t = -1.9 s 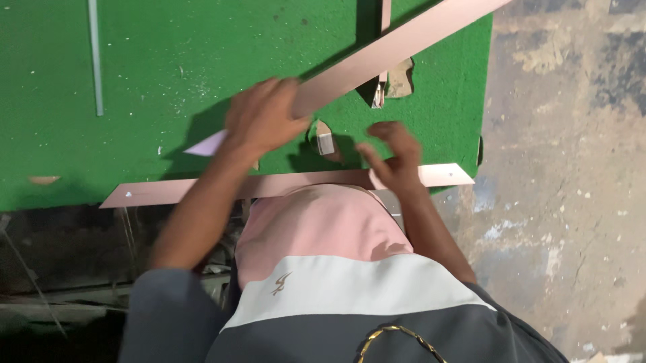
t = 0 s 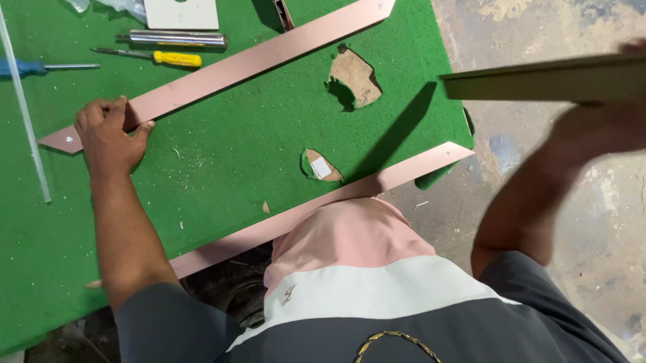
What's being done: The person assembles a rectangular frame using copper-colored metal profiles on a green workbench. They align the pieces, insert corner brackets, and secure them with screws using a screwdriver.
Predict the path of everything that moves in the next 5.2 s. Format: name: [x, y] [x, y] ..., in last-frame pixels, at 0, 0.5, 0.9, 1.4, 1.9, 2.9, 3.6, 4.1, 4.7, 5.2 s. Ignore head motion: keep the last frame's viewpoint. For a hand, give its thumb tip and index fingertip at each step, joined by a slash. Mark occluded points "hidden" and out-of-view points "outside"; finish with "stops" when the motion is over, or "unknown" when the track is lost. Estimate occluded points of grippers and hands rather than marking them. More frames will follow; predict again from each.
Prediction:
long copper-colored profile: [222, 73] [230, 70] [222, 54] [216, 39] [228, 13] [208, 24] stops
long copper-colored profile: [303, 215] [303, 215] [303, 215] [303, 215] [303, 215] [322, 209] [301, 208] [286, 215] stops
short copper-colored profile: hidden [528, 31] [450, 45] [438, 73] [447, 92] [413, 36] [413, 36] [413, 36] [422, 30] [434, 26]
short copper-colored profile: hidden hidden hidden hidden hidden hidden outside [170, 133] [110, 198] [112, 183]
left hand: [152, 129]/[125, 106] [222, 92]/[194, 65] [215, 80]/[191, 54] [184, 75]/[165, 42] [171, 66]/[152, 31] [295, 189]/[278, 181] [300, 155]/[284, 149] [236, 172]/[178, 160] [162, 235]/[116, 231] [158, 224]/[116, 216]

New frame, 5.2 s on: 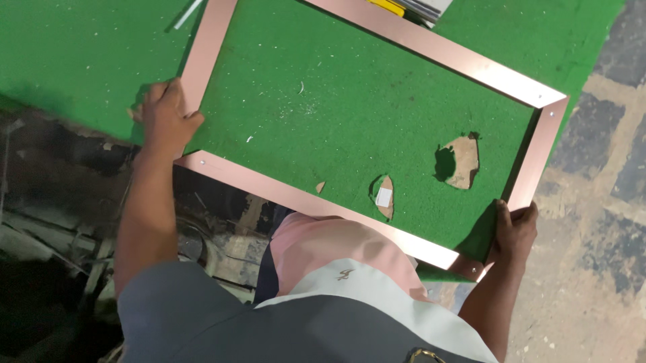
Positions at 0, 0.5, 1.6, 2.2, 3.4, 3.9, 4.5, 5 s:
short copper-colored profile: [527, 182] [528, 184] [523, 193] [523, 193] [523, 193] [523, 193] [523, 193] [509, 194]
white square plate with hole: hidden hidden outside [426, 166] [425, 155] [424, 159] [423, 159] [416, 160]
shiny steel cylindrical tool: [419, 10] hidden [394, 9] [386, 104] [336, 194] stops
yellow-handled screwdriver: [384, 5] hidden hidden [382, 86] [356, 116] stops
small plastic bag of brackets: hidden hidden hidden hidden [407, 90] [393, 120] stops
thin translucent white strip: [188, 14] [188, 14] [188, 14] [188, 14] [188, 14] outside outside outside
left hand: [200, 117]/[178, 80] [216, 110]/[191, 78] [348, 2]/[355, 6] [341, 77]/[353, 75] [392, 30]/outside outside outside outside
right hand: [499, 201]/[531, 200] [499, 193]/[543, 189] outside [463, 180]/[465, 174] [441, 163]/[445, 162] [440, 168]/[443, 168] [437, 172]/[441, 172] [480, 206]/[500, 210]

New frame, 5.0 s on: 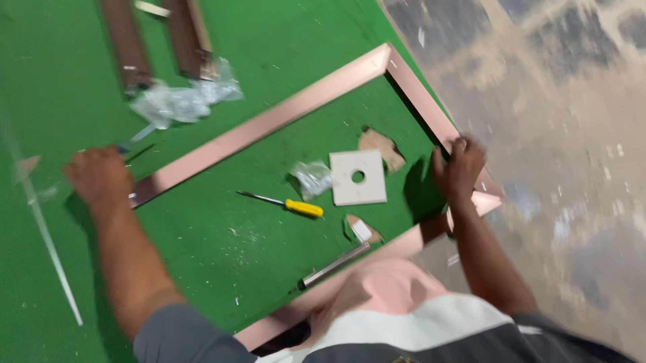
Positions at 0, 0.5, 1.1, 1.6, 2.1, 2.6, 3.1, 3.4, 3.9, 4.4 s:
long copper-colored profile: [348, 277] [348, 277] [348, 277] [348, 277] [383, 291] [397, 291] [378, 292] [378, 270] [359, 258] [347, 277]
short copper-colored profile: [439, 123] [440, 135] [474, 183] stops
blue-handled screwdriver: [126, 146] [316, 190] [441, 226] [529, 239] [525, 244] [539, 256] [508, 232] [506, 209] [509, 210] [523, 215]
left hand: [114, 156]/[112, 152] [310, 195]/[304, 184] [341, 266]/[335, 259] [298, 302]/[292, 290] [304, 316]/[304, 296] [311, 325]/[308, 299] [300, 317]/[303, 299] [306, 307]/[300, 282] [302, 302]/[296, 274] [304, 310]/[296, 280]
right hand: [433, 151]/[446, 139] [446, 168]/[467, 155] [447, 243]/[442, 226] [547, 254]/[543, 239] [549, 252]/[525, 235] [542, 248]/[544, 243] [513, 234]/[517, 230] [500, 211]/[498, 204] [514, 198]/[505, 207] [527, 197]/[528, 212]

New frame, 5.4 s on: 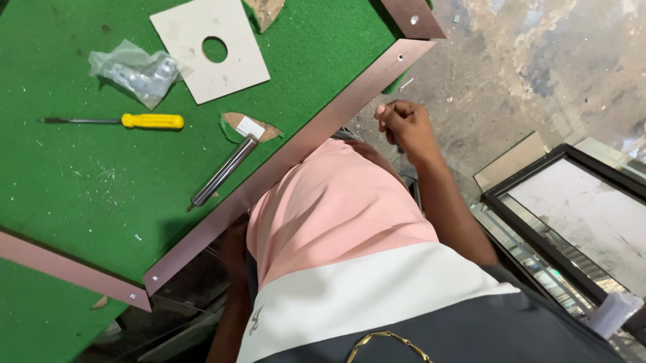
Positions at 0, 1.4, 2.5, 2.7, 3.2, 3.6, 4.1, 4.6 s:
long copper-colored profile: [278, 166] [271, 163] [382, 51] [392, 42] [260, 166] [253, 163] [309, 145] [309, 145]
short copper-colored profile: [412, 17] [412, 17] [412, 17] [412, 17] [412, 17] [412, 17] outside outside
blue-handled screwdriver: [396, 141] [366, 95] hidden hidden [419, 126] [430, 110] [445, 85] [454, 16]
left hand: [236, 222]/[235, 222] [339, 147]/[330, 130] [366, 80]/[393, 42] [369, 76]/[392, 37] [372, 61]/[400, 26] [387, 59]/[402, 20] [367, 26]/outside [375, 43]/outside
right hand: [379, 106]/[380, 118] [346, 95]/[350, 103] [376, 159]/[376, 163] [384, 151]/[386, 156] [416, 89]/[411, 99] [465, 66]/[457, 77] [508, 89]/[514, 79] [524, 57]/[471, 79]

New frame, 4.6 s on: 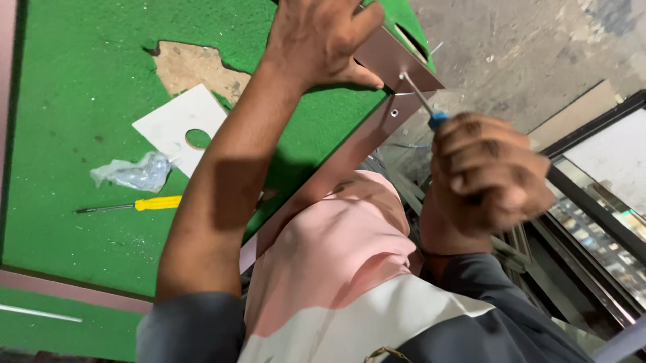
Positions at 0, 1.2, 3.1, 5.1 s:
short copper-colored profile: [358, 30] [365, 21] outside outside
blue-handled screwdriver: [436, 119] [422, 103] hidden hidden
left hand: [369, 86]/[358, 23] [370, 86]/[359, 25] [405, 73]/outside outside
right hand: [511, 195]/[459, 186] [420, 170]/[412, 169] unknown

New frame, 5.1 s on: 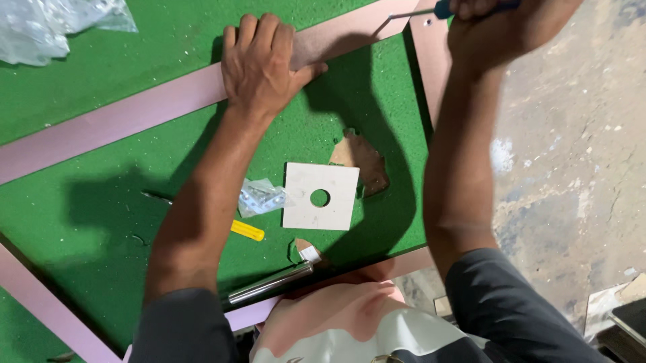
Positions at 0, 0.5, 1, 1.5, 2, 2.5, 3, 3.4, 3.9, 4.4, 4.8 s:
long copper-colored profile: [313, 290] [313, 290] [313, 290] [289, 268] [268, 251] [289, 221] [283, 219] [301, 224] [294, 230] [263, 202] [260, 207]
blue-handled screwdriver: hidden hidden [492, 41] [436, 228] [431, 225] [307, 270] outside outside outside outside [121, 359]
left hand: [317, 73]/[288, 39] [323, 67]/[285, 39] [326, 55]/[290, 20] [281, 287]/[272, 280] [258, 288]/[245, 271] [275, 269]/[257, 252] [295, 262]/[297, 250] [298, 265]/[294, 252] [279, 266]/[272, 253] [284, 238]/[277, 227] [289, 249]/[280, 237]

